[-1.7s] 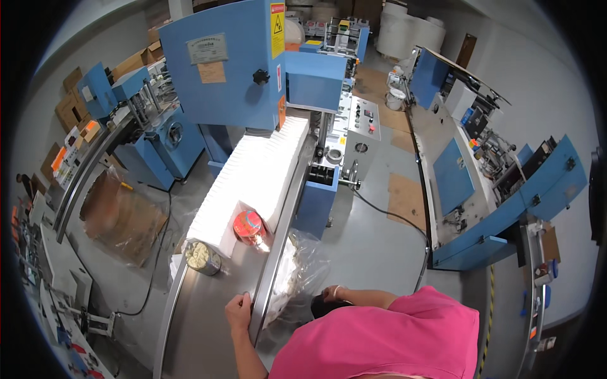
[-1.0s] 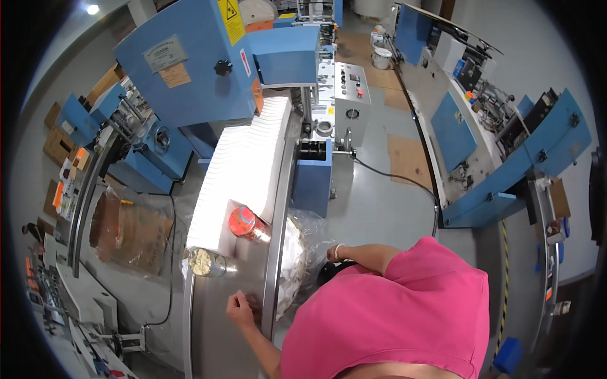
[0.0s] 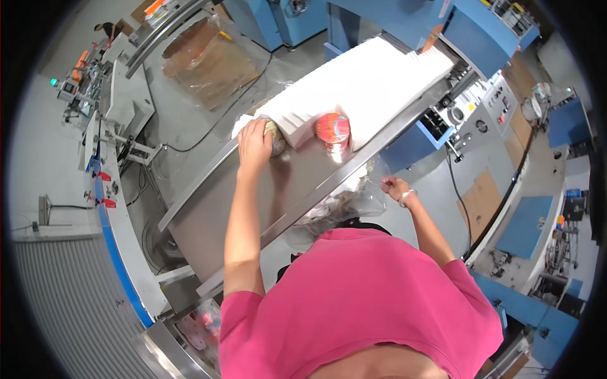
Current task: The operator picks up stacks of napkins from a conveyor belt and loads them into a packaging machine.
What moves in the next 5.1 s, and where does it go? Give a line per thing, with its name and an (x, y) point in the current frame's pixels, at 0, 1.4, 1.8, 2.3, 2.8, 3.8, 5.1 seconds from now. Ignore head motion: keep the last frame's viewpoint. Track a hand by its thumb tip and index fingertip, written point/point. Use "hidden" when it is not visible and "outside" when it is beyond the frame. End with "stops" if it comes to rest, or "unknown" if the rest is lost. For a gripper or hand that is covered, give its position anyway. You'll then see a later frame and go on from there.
clear jar with pale contents: (269, 138) (288, 181) (288, 181) (288, 181) (288, 181) (288, 181) (282, 189)
long row of white napkins: (322, 90) (337, 82) (332, 83) (327, 88) (329, 87) (317, 97) (236, 176)
left hand: (267, 132)/(263, 121) (268, 115)/(270, 120) (287, 115)/(268, 116) (274, 126)/(266, 125) (274, 125)/(268, 124) (275, 116)/(270, 118) (203, 189)/(198, 187)
right hand: (381, 187)/(383, 182) (334, 134)/(333, 108) (377, 46)/(378, 45) (375, 43)/(376, 43) (376, 43)/(377, 43) (350, 59)/(364, 62) (266, 179)/(281, 153)

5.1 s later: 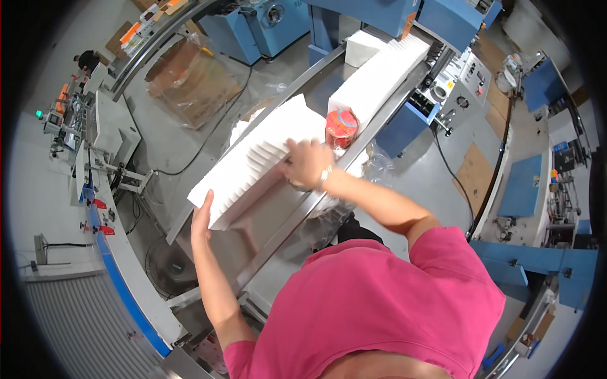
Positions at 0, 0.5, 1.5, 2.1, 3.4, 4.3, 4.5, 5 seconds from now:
clear jar with pale contents: (300, 174) (307, 100) (348, 63) (348, 63) hidden hidden hidden hidden
long row of white napkins: (256, 161) (246, 169) (253, 168) (250, 213) (184, 362) outside outside outside
left hand: (213, 188)/(205, 192) (209, 196)/(203, 198) (211, 192)/(206, 195) (213, 251)/(205, 248) outside outside outside (172, 360)/(171, 373)
right hand: (281, 167)/(293, 141) (304, 117)/(304, 79) (282, 129)/(304, 124) (282, 159)/(288, 158) (170, 331)/(165, 323) (188, 376)/(183, 372) (186, 372)/(181, 365) (168, 358)/(179, 358)

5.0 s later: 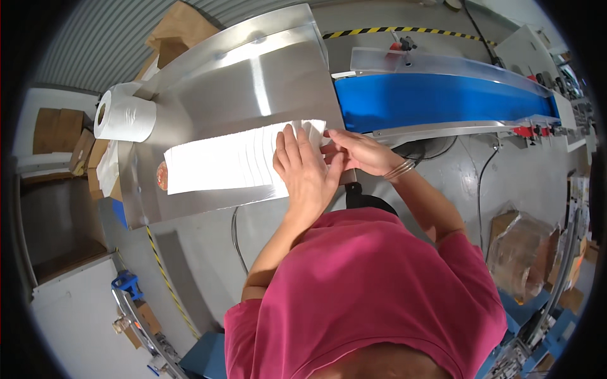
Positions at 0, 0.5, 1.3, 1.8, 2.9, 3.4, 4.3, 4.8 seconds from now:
long row of white napkins: (245, 159) (252, 156) (250, 156) (245, 156) (238, 159) (234, 159) stops
small white napkin stack: hidden (331, 141) (432, 93) (432, 93) (432, 93) hidden hidden hidden
small white napkin stack: hidden hidden hidden (397, 94) (508, 93) (508, 93) hidden hidden
small white napkin stack: hidden hidden hidden hidden (315, 144) (323, 135) (434, 93) (434, 93)
small white napkin stack: hidden hidden hidden hidden hidden hidden (340, 121) (538, 98)
left hand: (331, 157)/(304, 131) (318, 155)/(319, 138) (310, 159)/(309, 143) (303, 158)/(297, 142) (301, 161)/(302, 147) (300, 158)/(287, 143) (289, 162)/(275, 145) (288, 162)/(287, 148)
right hand: (334, 132)/(322, 137) (336, 136)/(328, 116) (376, 110)/(375, 89) (399, 85)/(408, 85) (322, 147)/(308, 126) (336, 125)/(336, 119) (334, 119)/(339, 117) (332, 132)/(322, 108)

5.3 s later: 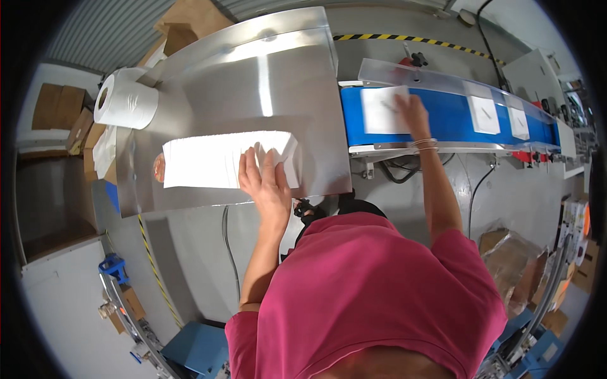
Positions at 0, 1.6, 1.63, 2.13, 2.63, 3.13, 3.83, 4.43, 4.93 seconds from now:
long row of white napkins: (229, 160) (215, 162) (218, 159) (214, 160) (214, 159) (206, 158) (205, 157) (207, 158) (203, 159)
small white napkin stack: (384, 110) (514, 120) (514, 120) (514, 120) (514, 120) (514, 120) hidden hidden hidden
small white napkin stack: hidden (368, 109) (380, 107) (516, 111) (516, 111) (516, 111) (516, 111) (516, 111) hidden
small white napkin stack: hidden hidden hidden (273, 159) (377, 104) (527, 119) stops
small white napkin stack: hidden hidden hidden hidden hidden (256, 152) (482, 109) stops
small white napkin stack: hidden hidden hidden hidden hidden hidden (191, 164) (382, 103) (445, 88)
left hand: (277, 168)/(272, 152) (263, 166)/(258, 151) (262, 167)/(257, 152) (265, 167)/(253, 154) (252, 168)/(249, 154) (258, 164)/(241, 149) (252, 166)/(248, 155) (240, 164)/(238, 151) (237, 165)/(224, 150)
right hand: (390, 105)/(401, 99) (387, 109)/(390, 98) (390, 104)/(401, 95) (290, 152)/(285, 136) (387, 94)/(403, 87) (288, 139)/(286, 129) (278, 151)/(268, 132) (369, 98)/(380, 84) (306, 123)/(310, 113)

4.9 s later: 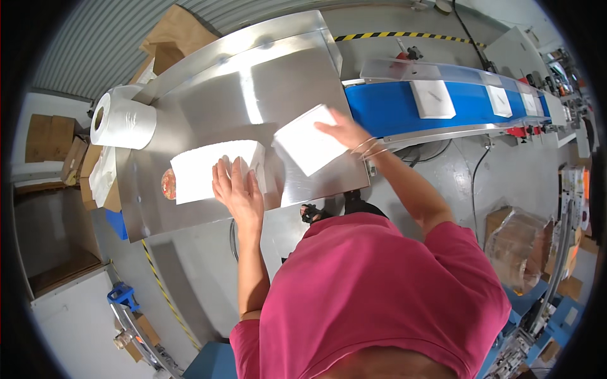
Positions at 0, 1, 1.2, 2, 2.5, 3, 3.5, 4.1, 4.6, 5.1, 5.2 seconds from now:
long row of white napkins: (216, 171) (214, 171) (215, 169) (210, 171) (205, 169) (207, 169) (202, 168) (205, 171) (195, 169) (202, 170) (200, 172)
small white napkin stack: (311, 139) (445, 95) (445, 95) (445, 95) (445, 95) (445, 95) hidden hidden hidden hidden hidden
small white napkin stack: hidden (330, 122) (386, 103) (464, 87) (464, 87) (464, 87) (464, 87) (464, 87) hidden hidden hidden
small white napkin stack: hidden hidden hidden (342, 111) (484, 98) (484, 98) (484, 98) (484, 98) (484, 98) hidden hidden
small white napkin stack: hidden hidden hidden hidden (213, 160) (372, 104) (455, 95) stops
small white napkin stack: hidden hidden hidden hidden hidden hidden (226, 163) (394, 101) (481, 99) stops
small white napkin stack: hidden hidden hidden hidden hidden hidden hidden hidden (195, 172) (377, 104) (426, 94)
left hand: (253, 173)/(238, 159) (243, 175)/(231, 162) (242, 174)/(237, 162) (235, 175)/(228, 162) (241, 174)/(234, 161) (227, 174)/(221, 159) (233, 174)/(223, 161) (217, 178)/(213, 166) (219, 175)/(204, 162) (212, 177)/(209, 166) (213, 178)/(211, 168)
right hand: (317, 126)/(318, 116) (347, 112)/(352, 108) (394, 93)/(407, 87) (366, 99)/(372, 97) (264, 160)/(254, 143) (389, 95)/(400, 93) (251, 160)/(242, 140) (392, 89)/(408, 80) (251, 150)/(250, 139) (377, 91)/(391, 78) (328, 110)/(332, 88)

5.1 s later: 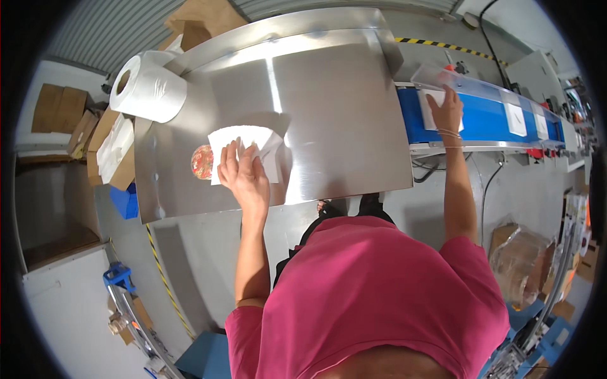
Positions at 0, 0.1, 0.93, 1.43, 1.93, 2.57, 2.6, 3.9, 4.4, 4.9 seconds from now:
long row of white napkins: (243, 153) (241, 156) (240, 152) (233, 147) (238, 152) (228, 147) (226, 148) (345, 137) (347, 141) (424, 139)
small white napkin stack: (439, 110) (519, 118) (519, 118) (519, 118) (519, 118) hidden hidden hidden hidden hidden
small white napkin stack: hidden hidden (426, 109) (536, 123) (536, 123) (536, 123) (536, 123) hidden hidden hidden
small white napkin stack: hidden hidden hidden (265, 152) (424, 105) (494, 114) stops
small white napkin stack: hidden hidden hidden hidden hidden (273, 145) (284, 140) (549, 125) stops
small white napkin stack: hidden hidden hidden hidden hidden hidden hidden (386, 144) (458, 114) (510, 117)
left hand: (253, 162)/(252, 149) (255, 164)/(254, 152) (245, 160)/(243, 146) (253, 160)/(236, 142) (234, 164)/(228, 150) (243, 163)/(225, 146) (238, 164)/(219, 148) (347, 161)/(351, 146) (335, 154)/(342, 145) (410, 134)/(417, 130)
right hand: (421, 97)/(434, 86) (378, 108)/(384, 87) (433, 101)/(448, 93) (274, 149)/(264, 124) (431, 99)/(444, 95) (276, 135)/(272, 122) (284, 127)/(283, 119) (370, 151)/(361, 130) (454, 104)/(455, 104) (446, 133)/(445, 99)

